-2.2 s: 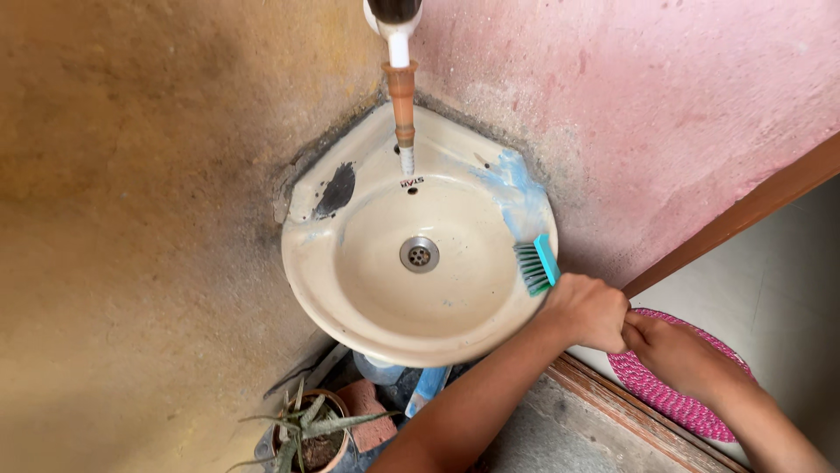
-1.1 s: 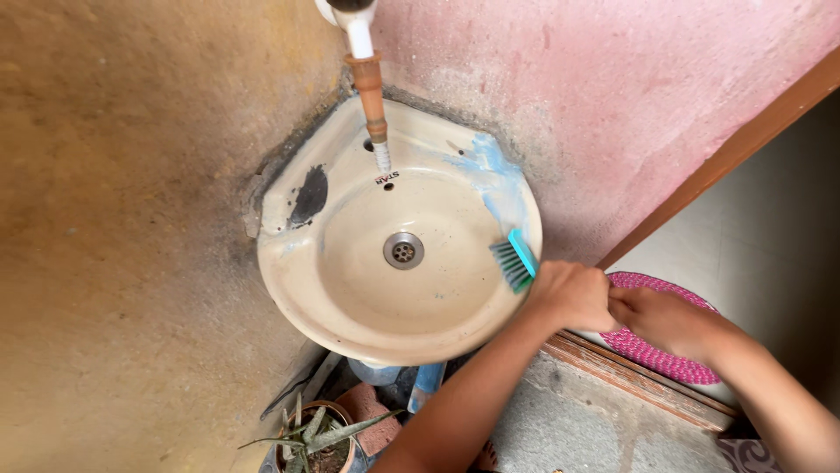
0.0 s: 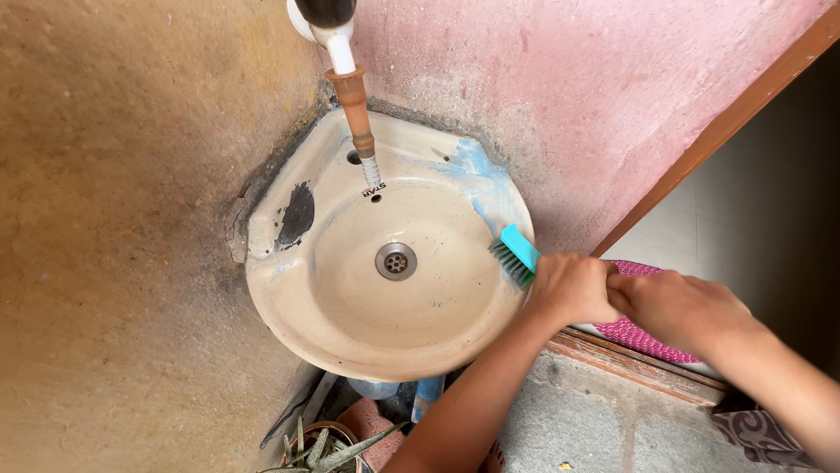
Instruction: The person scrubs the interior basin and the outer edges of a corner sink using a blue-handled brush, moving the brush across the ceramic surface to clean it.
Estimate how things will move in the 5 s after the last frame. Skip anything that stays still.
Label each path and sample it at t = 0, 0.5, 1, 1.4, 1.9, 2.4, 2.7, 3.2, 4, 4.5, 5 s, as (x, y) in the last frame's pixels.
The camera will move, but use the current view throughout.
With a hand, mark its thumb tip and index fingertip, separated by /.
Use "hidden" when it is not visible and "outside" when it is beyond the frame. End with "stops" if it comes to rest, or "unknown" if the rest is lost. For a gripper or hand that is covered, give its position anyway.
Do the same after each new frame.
turquoise scrub brush: (532, 259) (532, 198) (530, 206) (546, 208) (548, 228) (513, 217) (495, 190) (499, 169) (509, 167) (487, 198) (492, 170)
left hand: (611, 299)/(605, 286) (599, 231)/(596, 223) (582, 253)/(582, 242) (561, 289)/(563, 226) (546, 227)/(549, 214) (564, 248)/(547, 244) (535, 221)/(527, 220) (537, 187)/(531, 184) (530, 156)/(526, 154) (544, 196)/(532, 197) (549, 172)/(537, 174)
right hand: (609, 295)/(620, 305) (602, 222)/(603, 222) (589, 245)/(591, 252) (570, 227)/(569, 225) (593, 249)/(556, 240) (539, 315)/(539, 286) (548, 240)/(522, 256) (574, 176)/(524, 210) (543, 141)/(505, 184) (548, 172)/(529, 217) (577, 124)/(553, 168)

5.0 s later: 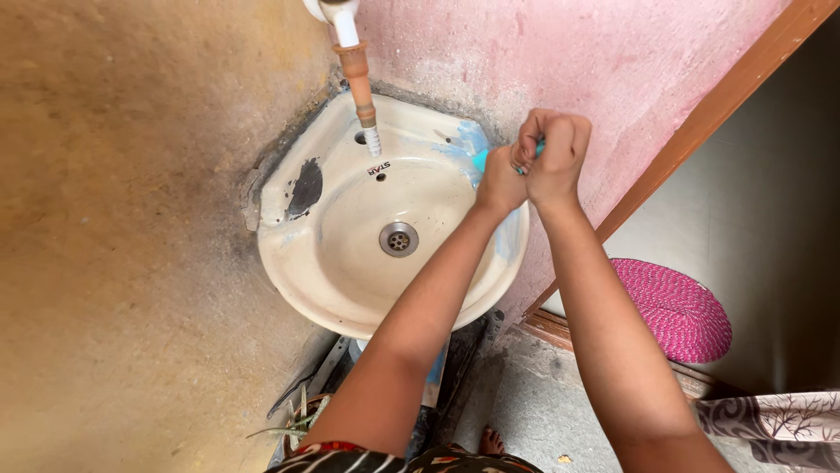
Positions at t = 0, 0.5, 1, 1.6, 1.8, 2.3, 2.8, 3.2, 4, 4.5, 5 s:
turquoise scrub brush: (483, 160) (495, 178) (509, 197) (517, 184) (505, 197) (551, 207) (474, 175) (490, 182) (501, 188) (508, 167) (492, 162)
left hand: (539, 165)/(528, 168) (558, 201)/(542, 202) (574, 210)/(573, 203) (574, 215)/(573, 206) (568, 220)/(556, 219) (549, 201)/(543, 205) (521, 205)/(518, 168) (526, 203)/(527, 183) (539, 213)/(541, 205) (550, 189)/(559, 180) (536, 187)/(541, 179)
right hand: (556, 113)/(535, 156) (604, 199)/(577, 228) (651, 203)/(622, 233) (648, 219)/(624, 243) (634, 241)/(611, 263) (608, 223)/(578, 222) (528, 204)/(522, 191) (539, 212)/(533, 206) (551, 219)/(544, 217) (562, 197)/(563, 198) (545, 194)/(549, 199)

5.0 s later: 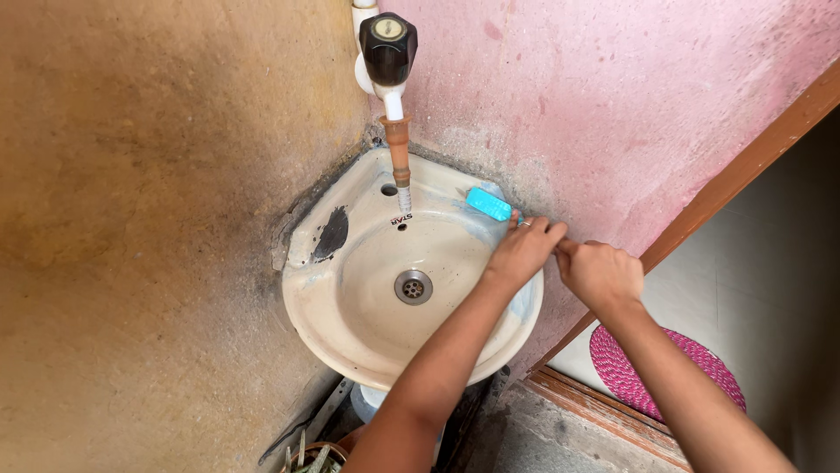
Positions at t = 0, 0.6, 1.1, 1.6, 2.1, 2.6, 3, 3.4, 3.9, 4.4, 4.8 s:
turquoise scrub brush: (508, 214) (531, 247) (530, 245) (519, 229) (519, 246) (514, 222) (491, 214) (500, 228) (491, 204) (482, 224) (497, 224)
left hand: (549, 242)/(554, 234) (500, 145)/(485, 113) (415, 20)/(407, 13) (476, 120)/(480, 74) (550, 297)/(582, 272) (551, 266)/(581, 246) (526, 258)/(555, 229) (540, 273)/(571, 247) (532, 244)/(566, 217) (524, 260)/(551, 232) (543, 262)/(568, 235)
right hand: (558, 252)/(562, 255) (563, 285)/(560, 269) (557, 285)/(556, 266) (546, 257)/(540, 240) (568, 303)/(575, 295) (558, 277)/(570, 274) (537, 263)/(549, 263) (546, 281)/(556, 279) (543, 252)/(555, 249) (528, 274)/(536, 268) (546, 271)/(556, 270)

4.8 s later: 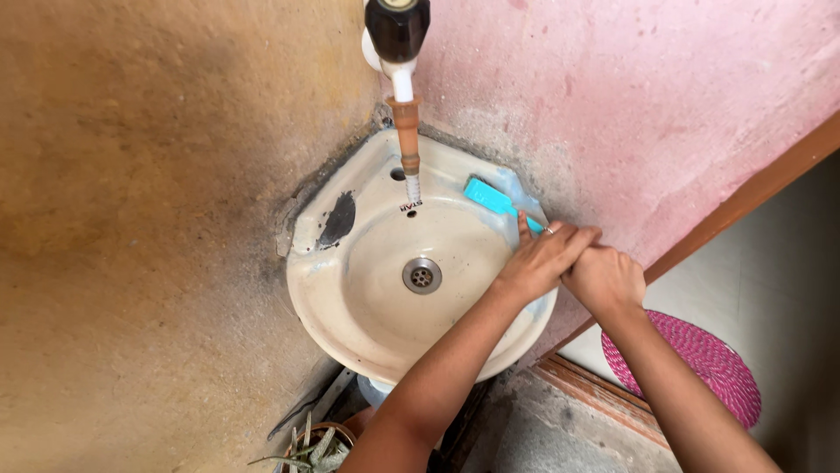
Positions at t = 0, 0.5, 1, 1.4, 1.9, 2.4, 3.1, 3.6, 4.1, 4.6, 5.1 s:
turquoise scrub brush: (518, 215) (537, 213) (552, 243) (569, 263) (577, 267) (556, 317) (539, 330) (547, 324) (540, 282) (564, 307) (537, 248)
left hand: (565, 258)/(595, 231) (576, 258)/(605, 228) (593, 284)/(629, 269) (612, 316)/(656, 293) (632, 321)/(658, 301) (604, 373)/(629, 364) (591, 380)/(617, 375) (606, 375)/(626, 371) (595, 308)/(621, 300) (638, 360)/(653, 345) (585, 281)/(612, 261)
right hand: (568, 267)/(579, 266) (579, 266)/(587, 259) (598, 300)/(599, 285) (618, 320)/(616, 306) (624, 328)/(626, 317) (611, 383)/(608, 363) (608, 404)/(602, 397) (617, 400)/(614, 394) (613, 340)/(621, 333) (649, 378)/(656, 372) (598, 289)/(611, 289)

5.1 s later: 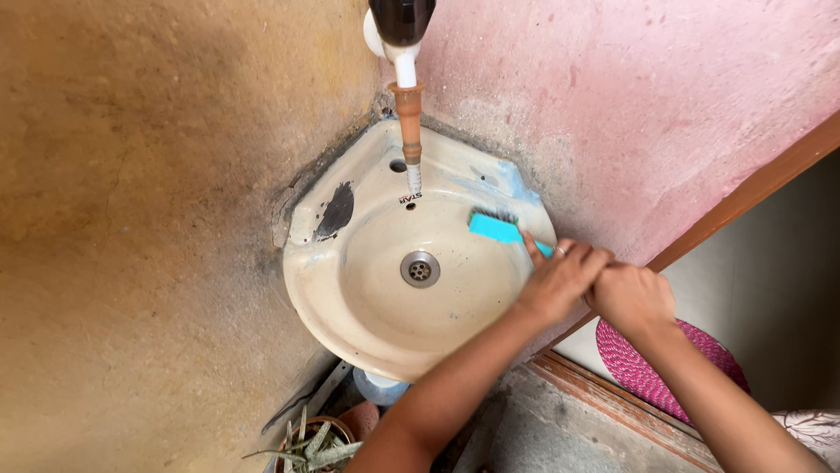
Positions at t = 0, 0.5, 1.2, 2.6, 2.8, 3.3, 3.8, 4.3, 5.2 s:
turquoise scrub brush: (530, 243) (522, 237) (531, 241) (477, 213) (471, 210) (432, 218) (460, 210) (470, 223) (408, 241)
left hand: (579, 275)/(605, 255) (575, 261)/(596, 248) (583, 272)/(598, 260) (526, 227)/(529, 217) (520, 222)/(521, 213) (479, 215)/(477, 207) (507, 216)/(507, 209) (511, 230)/(511, 222) (456, 251)/(458, 242)
right hand: (592, 282)/(604, 282) (583, 277)/(595, 276) (586, 285)/(598, 287) (533, 236)/(545, 239) (527, 231)/(540, 235) (493, 220)/(498, 215) (518, 229)/(529, 228) (533, 243)/(538, 246) (462, 261)/(459, 254)

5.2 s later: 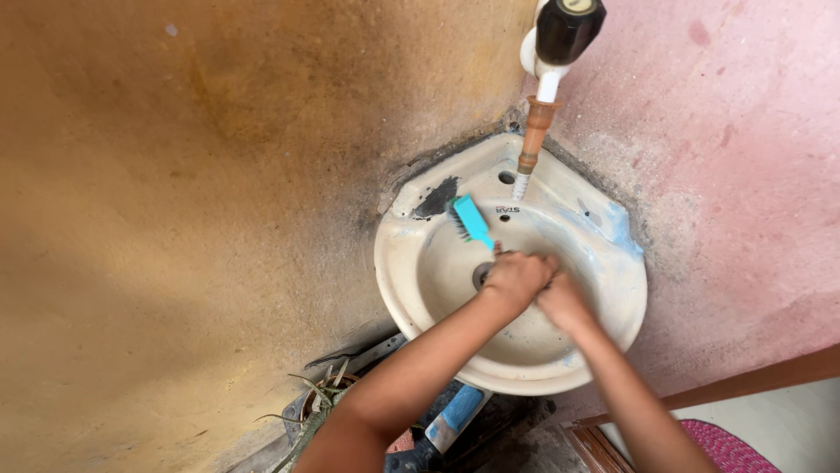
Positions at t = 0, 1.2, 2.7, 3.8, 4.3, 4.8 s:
turquoise scrub brush: (491, 246) (435, 271) (523, 262) (534, 248) (527, 228) (469, 225)
left hand: (533, 272)/(538, 264) (427, 330)/(444, 301) (496, 296)/(506, 303) (525, 311)/(515, 307) (523, 286)/(523, 279) (492, 286)/(485, 274)
right hand: (535, 283)/(535, 276) (444, 307)/(424, 308) (530, 305)/(541, 280) (741, 433)/(752, 425) (521, 234)/(552, 205) (467, 230)/(468, 212)

